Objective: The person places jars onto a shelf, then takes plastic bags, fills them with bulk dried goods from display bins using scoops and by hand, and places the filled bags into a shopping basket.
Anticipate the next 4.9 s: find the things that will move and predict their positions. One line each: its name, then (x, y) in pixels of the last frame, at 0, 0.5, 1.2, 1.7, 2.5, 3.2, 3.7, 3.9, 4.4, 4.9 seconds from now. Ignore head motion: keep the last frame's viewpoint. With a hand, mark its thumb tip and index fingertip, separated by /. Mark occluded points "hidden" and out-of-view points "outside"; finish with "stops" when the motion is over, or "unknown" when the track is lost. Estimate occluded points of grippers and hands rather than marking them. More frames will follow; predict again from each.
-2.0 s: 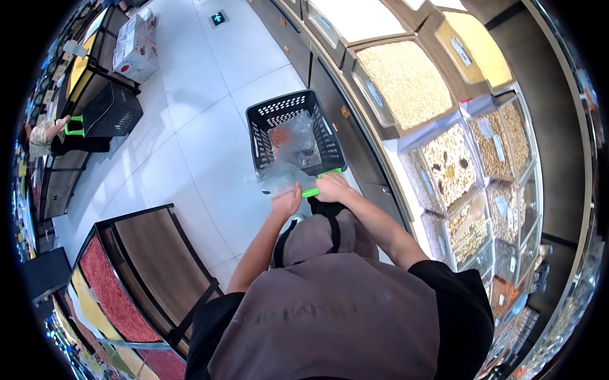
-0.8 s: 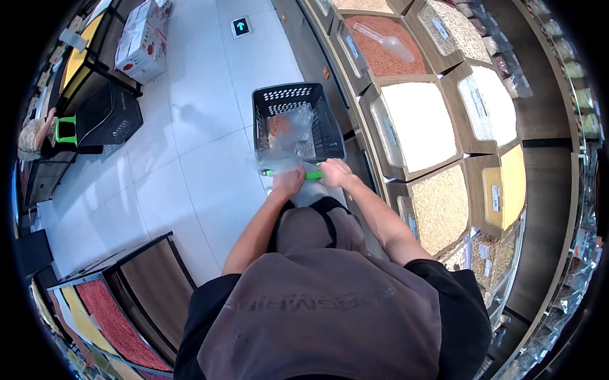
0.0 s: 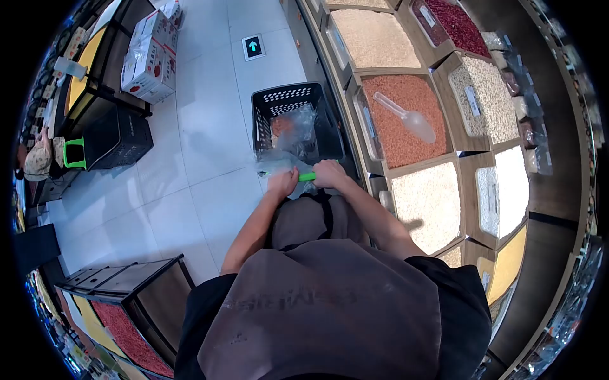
black shopping basket with green handle: (297, 128) (275, 57) (253, 4) outside outside outside stops
clear plastic bag: (281, 165) (267, 106) (249, 46) (254, 11) outside outside outside outside outside outside
left hand: (298, 167)/(291, 179) (284, 106)/(279, 121) (269, 39)/(268, 54) outside/(274, 10) outside outside outside outside outside outside
right hand: (318, 181)/(321, 176) (303, 115)/(307, 113) (287, 43)/(292, 38) outside outside outside outside outside outside outside

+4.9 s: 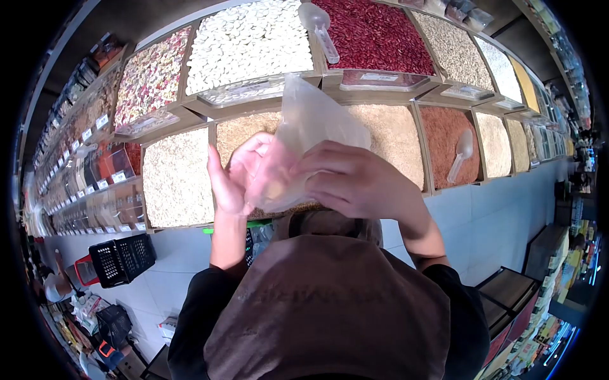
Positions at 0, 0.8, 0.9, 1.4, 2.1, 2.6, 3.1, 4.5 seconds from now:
clear plastic bag: (306, 138) (153, 160) (165, 140) (240, 107) (246, 101) (249, 101) (256, 118) (269, 120)
clear plastic scoop: (319, 27) (317, 23) (316, 21) (324, 16) (301, 38) (294, 45) (291, 41) (310, 102)
left hand: (244, 152)/(278, 145) (108, 182)/(120, 177) (119, 165)/(127, 158) (226, 91)/(228, 94) (256, 92)/(248, 86) (247, 93)/(244, 92) (250, 112)/(255, 117) (263, 116)/(268, 124)
right hand: (318, 199)/(313, 187) (313, 53)/(322, 39) (317, 42)/(329, 30) (333, 37)/(344, 33) (308, 29)/(320, 41) (298, 41)/(297, 53) (320, 41)/(315, 53) (356, 104)/(365, 119)

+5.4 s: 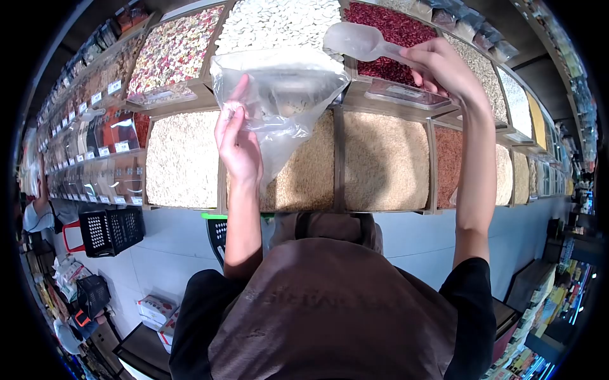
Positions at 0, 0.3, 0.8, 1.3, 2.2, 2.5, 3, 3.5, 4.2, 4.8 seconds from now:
clear plastic bag: (276, 103) (274, 106) (273, 104) (274, 106) (271, 115) (270, 117) (268, 104) (262, 102) (269, 105) (271, 113)
clear plastic scoop: (362, 44) (325, 42) (315, 41) (334, 30) (291, 101) (305, 83) (322, 41) (311, 45) (328, 40) (296, 95)
left hand: (239, 105)/(247, 114) (233, 109)/(241, 119) (233, 110)/(244, 114) (235, 106)/(245, 104) (229, 110)/(234, 87) (228, 110)/(238, 107) (221, 111)/(227, 90) (219, 107)/(229, 100) (230, 107)/(240, 104) (234, 111)/(244, 111)
right hand: (401, 52)/(405, 71) (343, 37)/(347, 51) (341, 46)/(335, 58) (380, 47)/(368, 58) (348, 105)/(356, 110) (364, 92)/(365, 92) (341, 35)/(344, 48) (334, 47)/(328, 57) (378, 55)/(367, 64) (357, 101)/(353, 107)

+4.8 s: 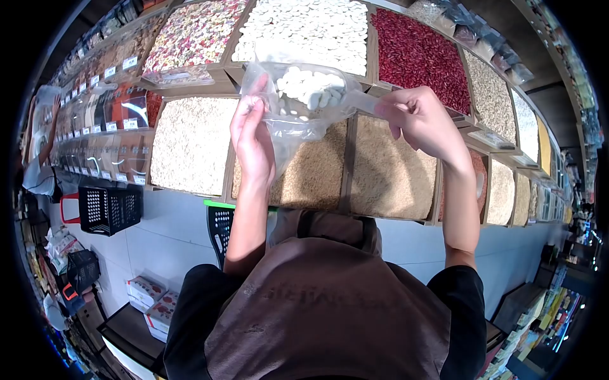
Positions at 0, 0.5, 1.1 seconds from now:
clear plastic scoop: (322, 92) (320, 96) (363, 52)
right hand: (381, 106)/(375, 111) (377, 115)/(379, 115) (400, 71)/(405, 84)

